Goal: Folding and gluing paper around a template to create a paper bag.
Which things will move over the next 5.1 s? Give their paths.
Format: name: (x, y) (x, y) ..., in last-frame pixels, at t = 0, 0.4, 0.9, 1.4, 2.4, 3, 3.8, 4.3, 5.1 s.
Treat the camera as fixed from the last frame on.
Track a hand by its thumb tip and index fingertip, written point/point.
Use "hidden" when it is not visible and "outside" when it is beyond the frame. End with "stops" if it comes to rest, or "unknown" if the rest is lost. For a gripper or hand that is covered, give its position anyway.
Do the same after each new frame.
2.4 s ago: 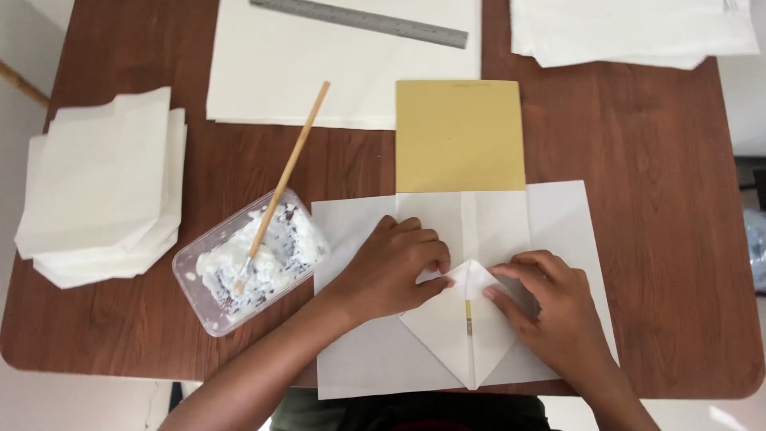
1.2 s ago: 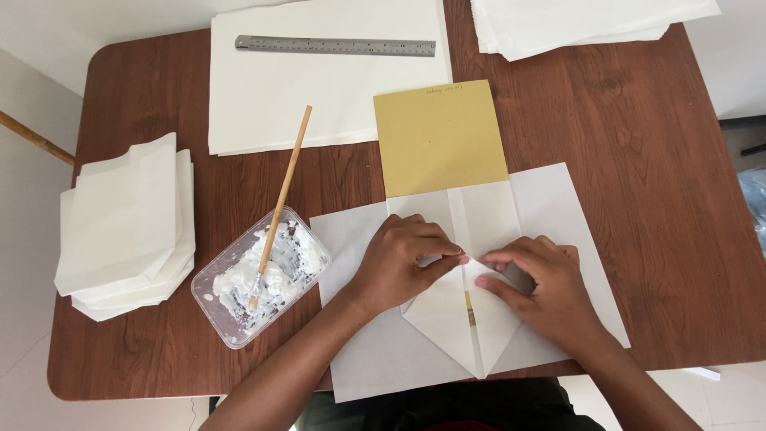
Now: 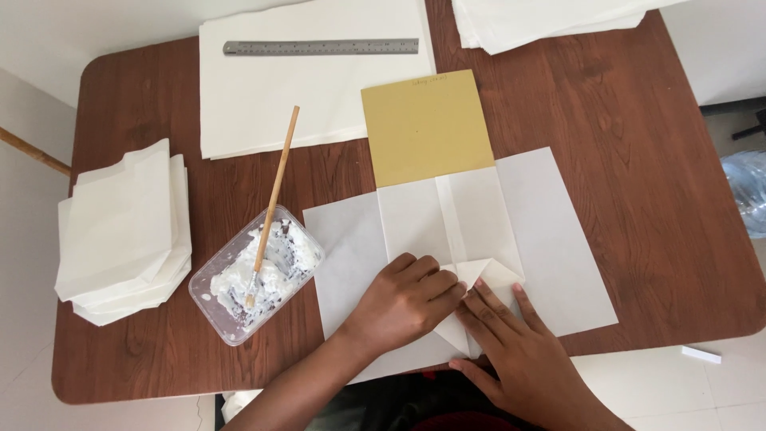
left hand: (454, 279)/(455, 288) (451, 282)/(456, 290) (455, 289)/(456, 295) (456, 290)/(456, 295) (469, 317)/(456, 304) (443, 277)/(436, 271) (454, 275)/(449, 268) (461, 268)/(455, 264) (455, 271)/(452, 277)
right hand: (449, 362)/(456, 302) (448, 360)/(459, 311) (462, 370)/(473, 323) (466, 370)/(472, 323) (480, 271)/(474, 258) (477, 269)/(472, 269) (473, 269)/(483, 276) (483, 271)/(499, 277) (469, 289)/(483, 279)

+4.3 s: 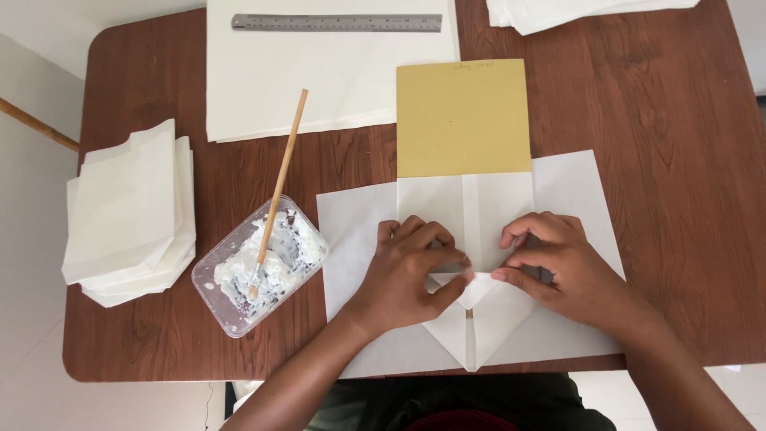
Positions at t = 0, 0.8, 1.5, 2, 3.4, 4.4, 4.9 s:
wooden glue brush: (279, 192) (279, 192) (279, 192) (279, 192) (279, 192) (377, 247) (414, 266)
clear plastic glue container: (260, 265) (260, 265) (260, 265) (260, 265) (260, 265) (272, 276) (262, 280)
partly folded white paper bag: (467, 265) (460, 267) (465, 265) (464, 264) (477, 234) stops
left hand: (471, 273)/(465, 269) (465, 275)/(462, 281) (428, 282)/(430, 286) (419, 288)/(421, 282) outside/(279, 425) (274, 330)/(191, 298) (262, 325)/(192, 304)
right hand: (496, 277)/(512, 283) (479, 294)/(495, 283) (487, 289)/(497, 280) (491, 284)/(495, 273) (504, 300)/(486, 272) (352, 270)/(345, 258) (409, 280)/(405, 277)

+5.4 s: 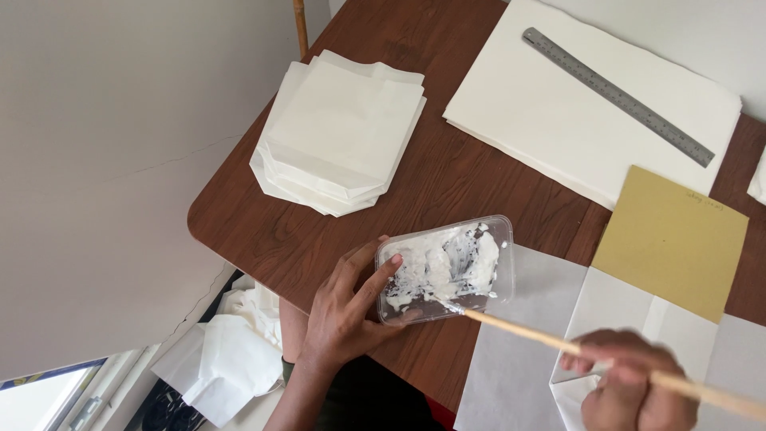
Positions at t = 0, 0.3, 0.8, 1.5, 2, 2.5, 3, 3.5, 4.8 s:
wooden glue brush: (586, 352) (584, 356) (609, 343) outside outside outside outside outside outside
clear plastic glue container: (444, 271) (445, 271) (442, 265) (447, 254) stops
left hand: (421, 306)/(398, 257) (421, 307)/(398, 256) (423, 311)/(394, 244) (556, 412)/(576, 377) (636, 403)/(690, 377) (644, 425)/(677, 400) (634, 412)/(674, 398) (635, 413)/(676, 399) (633, 421)/(677, 414)
right hand: (625, 368)/(601, 354) (629, 368)/(595, 358) (651, 354)/(616, 337) outside outside outside outside outside outside

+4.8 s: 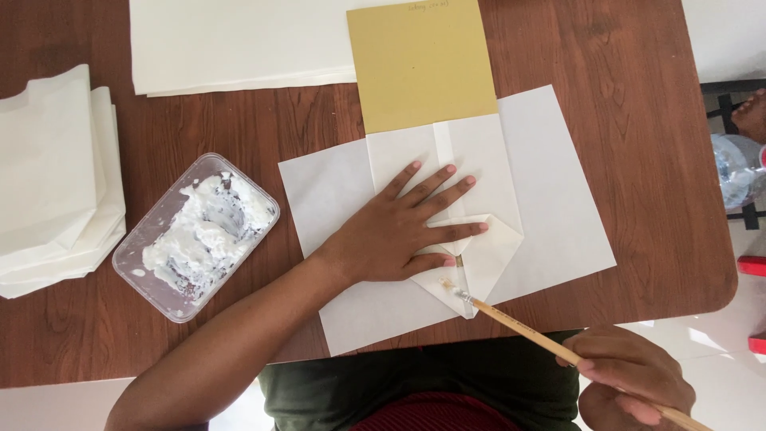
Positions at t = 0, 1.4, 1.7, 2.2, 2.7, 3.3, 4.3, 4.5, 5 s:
wooden glue brush: (569, 354) (582, 375) (576, 370) (561, 376) (575, 383) (597, 377) (639, 252) (556, 179) (213, 145)
left hand: (455, 258)/(488, 226) (454, 272)/(487, 227) (453, 271)/(487, 226) (454, 271)/(488, 226) (454, 271)/(487, 226) (453, 257)/(487, 225) (461, 269)/(457, 238) (466, 267)/(457, 245) (481, 240)/(493, 223)
right hand: (654, 406)/(591, 369) (626, 403)/(638, 398) (610, 388)/(616, 390) (610, 411)/(587, 391) (615, 405)/(617, 402) outside/(610, 387) (710, 290)/(677, 299) (642, 217)/(605, 220) (188, 141)/(194, 126)

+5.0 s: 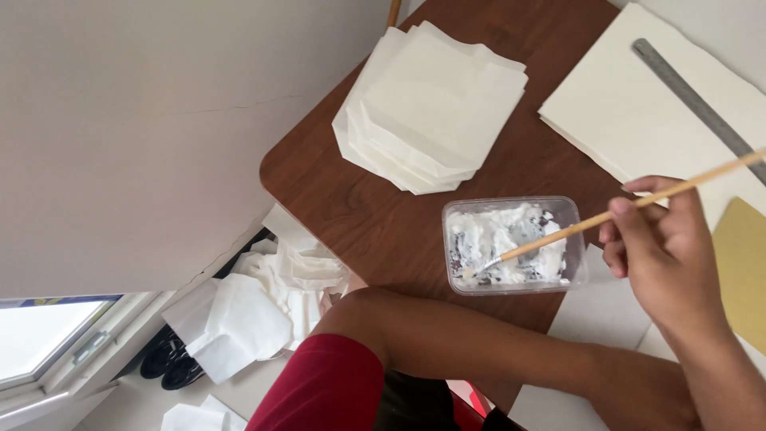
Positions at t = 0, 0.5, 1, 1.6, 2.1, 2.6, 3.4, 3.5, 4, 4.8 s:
wooden glue brush: (616, 213) (556, 202) stops
partly folded white paper bag: hidden hidden (713, 420) outside outside outside outside outside outside outside
left hand: outside outside/(650, 429) outside/(672, 429) outside outside outside outside outside outside outside
right hand: (620, 202)/(628, 195) (729, 324)/(736, 279) outside outside outside outside outside outside outside outside

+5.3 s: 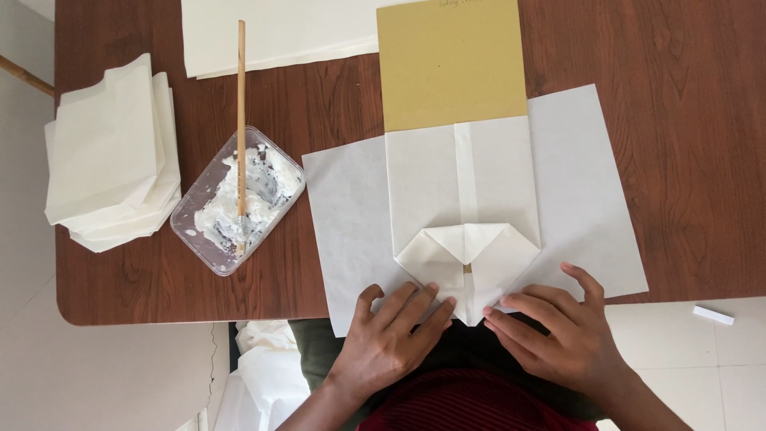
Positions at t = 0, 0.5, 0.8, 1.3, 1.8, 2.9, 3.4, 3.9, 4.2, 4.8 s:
partly folded white paper bag: (464, 217) (463, 217) (462, 217) (462, 214) (464, 213) (461, 207) (461, 200) (460, 198) (457, 195) (454, 191)
left hand: (448, 314)/(450, 302) (432, 309)/(448, 302) (438, 304)/(445, 301) (437, 297)/(442, 286) (433, 289)/(433, 294) (429, 279)/(420, 287) (433, 273)/(424, 274) (436, 266)/(427, 271) (450, 250)/(444, 250) (448, 236)/(438, 243)
right hand: (490, 311)/(492, 315) (488, 310)/(490, 318) (485, 307)/(484, 316) (492, 305)/(486, 309) (494, 305)/(495, 291) (506, 279)/(501, 284) (499, 274)/(500, 279) (480, 262)/(488, 270) (479, 258)/(485, 265) (470, 241)/(477, 247)

